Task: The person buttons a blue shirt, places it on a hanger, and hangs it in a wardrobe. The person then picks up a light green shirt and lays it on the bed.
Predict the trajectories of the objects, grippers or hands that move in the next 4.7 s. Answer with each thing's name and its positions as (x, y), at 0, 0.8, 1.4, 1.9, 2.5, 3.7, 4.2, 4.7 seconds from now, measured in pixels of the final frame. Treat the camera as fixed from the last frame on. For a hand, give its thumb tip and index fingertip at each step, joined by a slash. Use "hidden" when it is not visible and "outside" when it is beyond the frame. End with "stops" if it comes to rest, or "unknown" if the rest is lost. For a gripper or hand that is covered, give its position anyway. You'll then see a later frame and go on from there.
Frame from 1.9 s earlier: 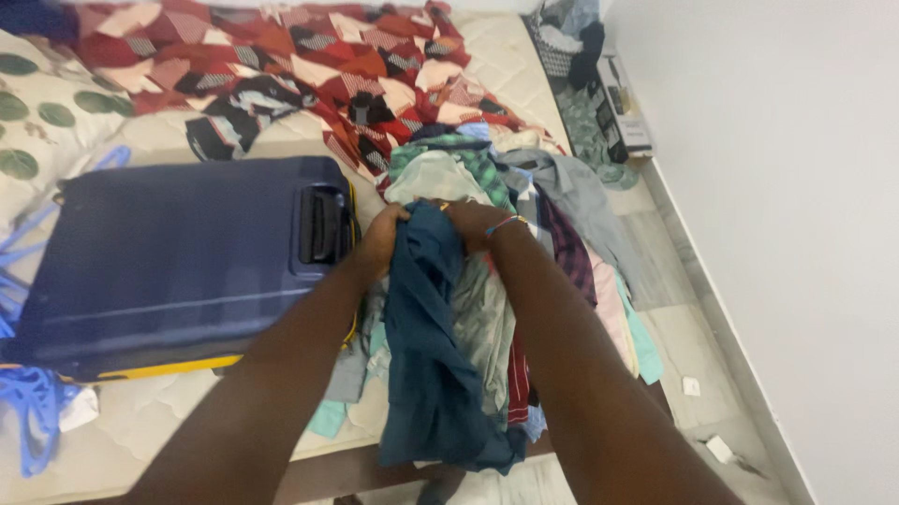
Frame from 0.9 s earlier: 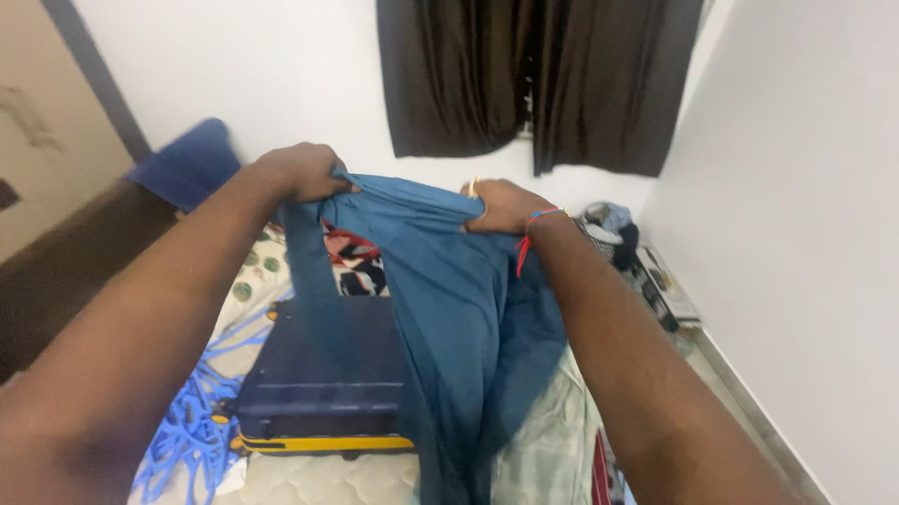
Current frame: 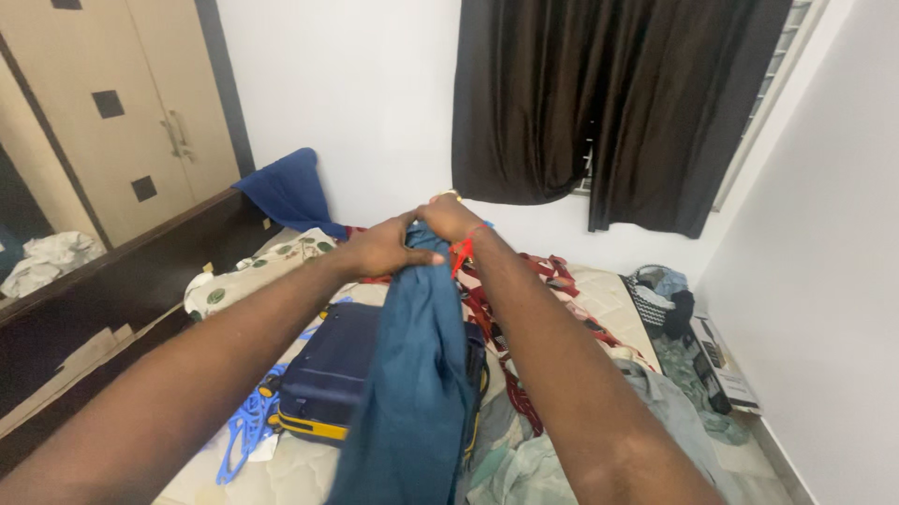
dark teal-blue button-up shirt: (419, 372) (338, 319) (338, 326) (338, 304) (344, 317) (351, 385) (368, 454) (386, 434)
left hand: (440, 260)/(435, 221) (302, 213)/(277, 208) (294, 215)/(298, 220) (372, 176)/(396, 189) (320, 197)/(326, 200) (270, 277)/(285, 276) (273, 373)/(304, 372) (335, 325)/(348, 316)
right hand: (409, 213)/(427, 206) (386, 243)/(385, 225) (403, 236)/(435, 254) (350, 198)/(384, 176) (414, 282)/(430, 264) (529, 344)/(533, 342) (542, 409)/(526, 415) (514, 363)/(531, 349)

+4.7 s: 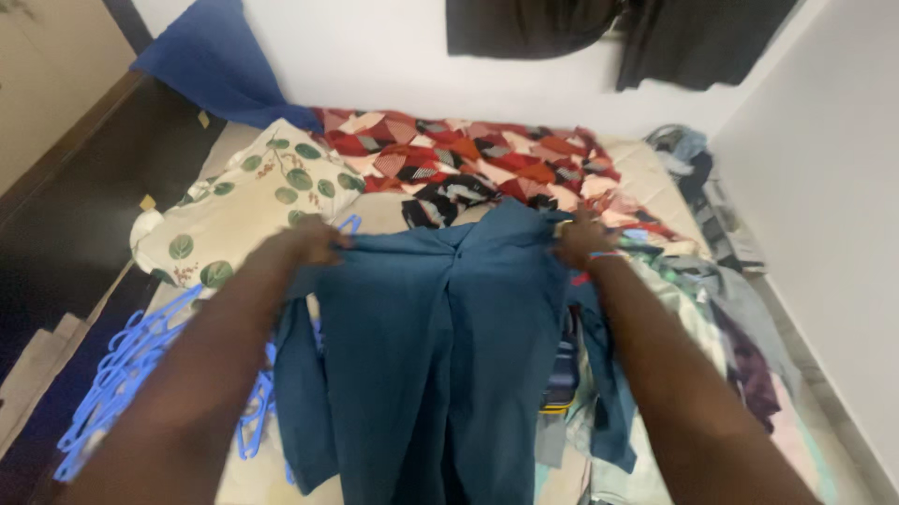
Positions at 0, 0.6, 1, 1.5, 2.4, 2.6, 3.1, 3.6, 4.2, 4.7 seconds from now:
dark teal-blue button-up shirt: (442, 358) (434, 340) (433, 348) (431, 343) (427, 346) (430, 353) (430, 346) (430, 351) stops
left hand: (340, 260)/(348, 242) (407, 368)/(409, 372) (407, 315)/(413, 307) (415, 307)/(416, 310) (421, 313)/(422, 312) (419, 319)/(420, 317) (425, 304)/(423, 314) (424, 315)/(421, 320) (425, 311)/(419, 324) (398, 318)/(393, 321)
right hand: (554, 252)/(565, 233) (440, 317)/(449, 313) (419, 301)/(434, 301) (433, 298)/(437, 298) (426, 306)/(433, 308) (432, 310)/(435, 313) (428, 306)/(428, 317) (425, 311)/(427, 315) (434, 316)/(438, 318) (440, 309)/(444, 310)

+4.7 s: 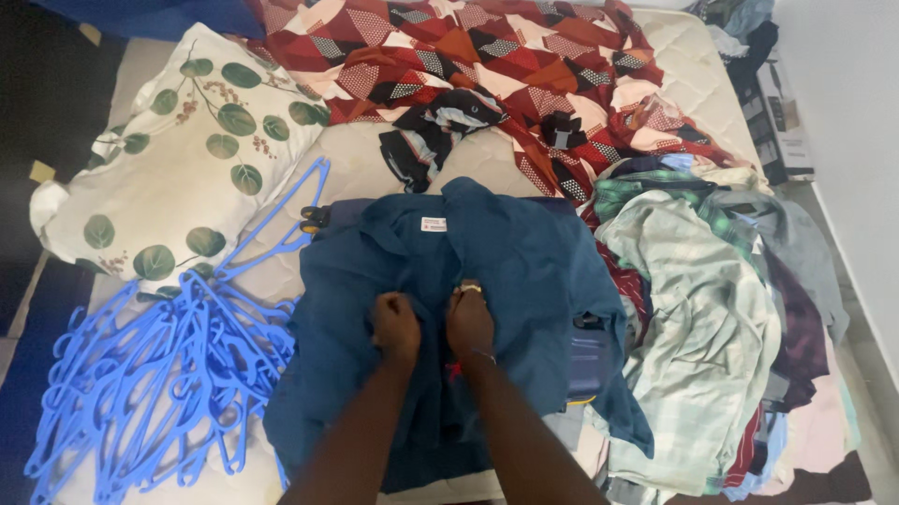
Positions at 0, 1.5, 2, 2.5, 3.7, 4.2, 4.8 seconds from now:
dark teal-blue button-up shirt: (444, 337) (439, 344) (438, 342) (439, 334) (418, 342) (425, 355) (415, 342)
left hand: (401, 295)/(396, 296) (417, 308)/(417, 294) (436, 318)/(437, 308) (437, 309)/(439, 306) (287, 303)/(288, 297) (393, 333)/(392, 318) (408, 361)/(408, 338)
right hand: (452, 290)/(456, 288) (441, 304)/(453, 297) (442, 309)/(452, 311) (451, 306)/(454, 307) (446, 335)/(464, 294) (415, 339)/(435, 332) (417, 339)/(427, 336)

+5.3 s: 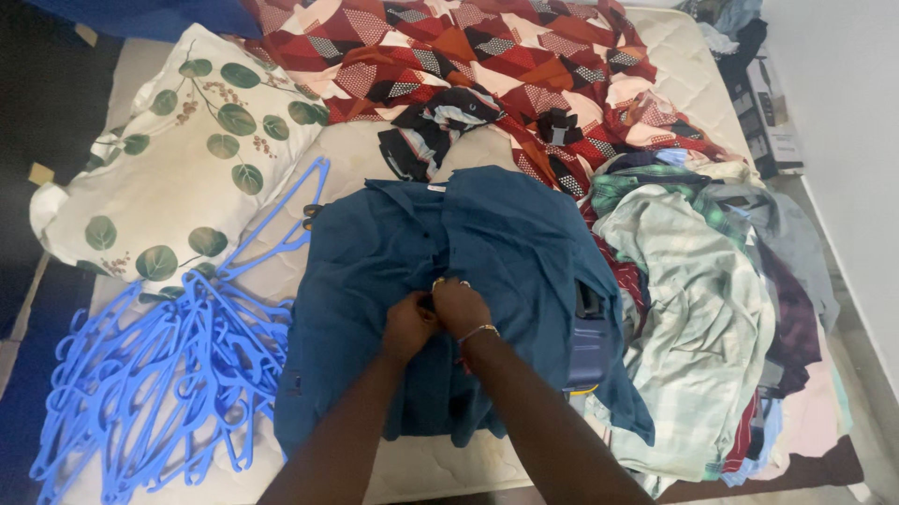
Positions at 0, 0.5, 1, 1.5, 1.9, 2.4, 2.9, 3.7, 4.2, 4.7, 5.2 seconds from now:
dark teal-blue button-up shirt: (442, 306) (440, 304) (439, 299) (439, 306) (439, 311) (438, 304) (435, 300) (434, 298) (436, 295) (448, 285) (450, 283)
left hand: (442, 318)/(429, 292) (432, 300)/(432, 298) (413, 332)/(396, 312) (397, 327)/(402, 290) (405, 300)/(404, 279) (422, 309)/(406, 303) (424, 314)/(421, 310) (403, 359)/(374, 328) (311, 328)/(329, 302) (404, 314)/(402, 299) (431, 327)/(428, 308)
right hand: (443, 296)/(444, 293) (443, 301)/(446, 301) (448, 329)/(454, 309) (456, 316)/(463, 279) (437, 292)/(454, 287) (434, 303)/(441, 301) (436, 310)/(445, 311) (426, 343)/(441, 308) (459, 309)/(462, 271) (421, 319)/(444, 313) (443, 313)/(450, 311)

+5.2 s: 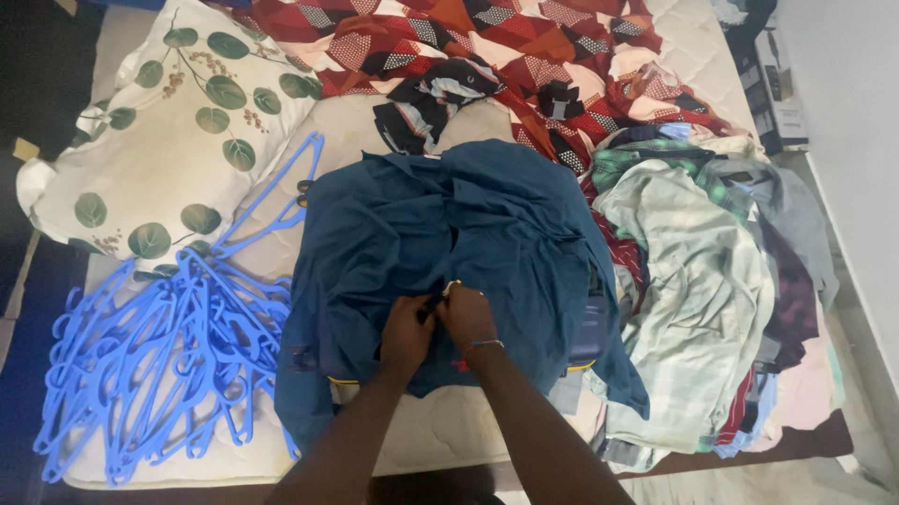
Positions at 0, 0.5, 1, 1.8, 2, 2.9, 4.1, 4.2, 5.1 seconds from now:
dark teal-blue button-up shirt: (448, 271) (445, 268) (458, 265) (443, 287) (442, 281) (436, 312) (439, 321) stops
left hand: (430, 315)/(426, 297) (426, 307)/(426, 300) (430, 295)/(432, 299) (419, 305)/(406, 311) (424, 293)/(413, 247) (407, 329)/(381, 283) (341, 202)/(348, 205) (348, 202)/(350, 207) (385, 246)/(344, 215)
right hand: (442, 301)/(449, 298) (440, 304)/(446, 308) (450, 301)/(459, 299) (472, 323)/(466, 306) (468, 303)/(470, 260) (472, 320)/(481, 281) (528, 217)/(526, 193) (528, 220)/(533, 199) (470, 237)/(500, 208)

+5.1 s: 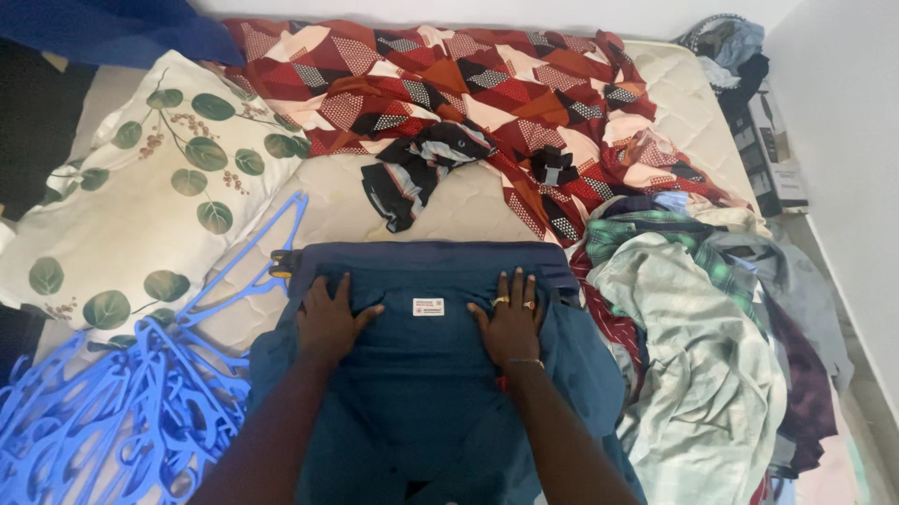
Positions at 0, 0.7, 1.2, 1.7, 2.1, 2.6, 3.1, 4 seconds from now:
dark teal-blue button-up shirt: (433, 396) (431, 393) (441, 386) (430, 364) (428, 324) stops
left hand: (383, 308)/(343, 272) (394, 309)/(379, 277) (385, 302)/(350, 258) (353, 272)/(322, 230) (269, 289)/(228, 246) (170, 371)/(117, 343) (172, 418)/(140, 400) (207, 419)/(197, 398)
right hand: (472, 304)/(505, 275) (480, 298)/(479, 280) (501, 279)/(525, 254) (469, 258)/(491, 228) (396, 242)/(413, 208) (270, 276)/(276, 241) (238, 347)/(236, 336) (227, 402)/(211, 381)

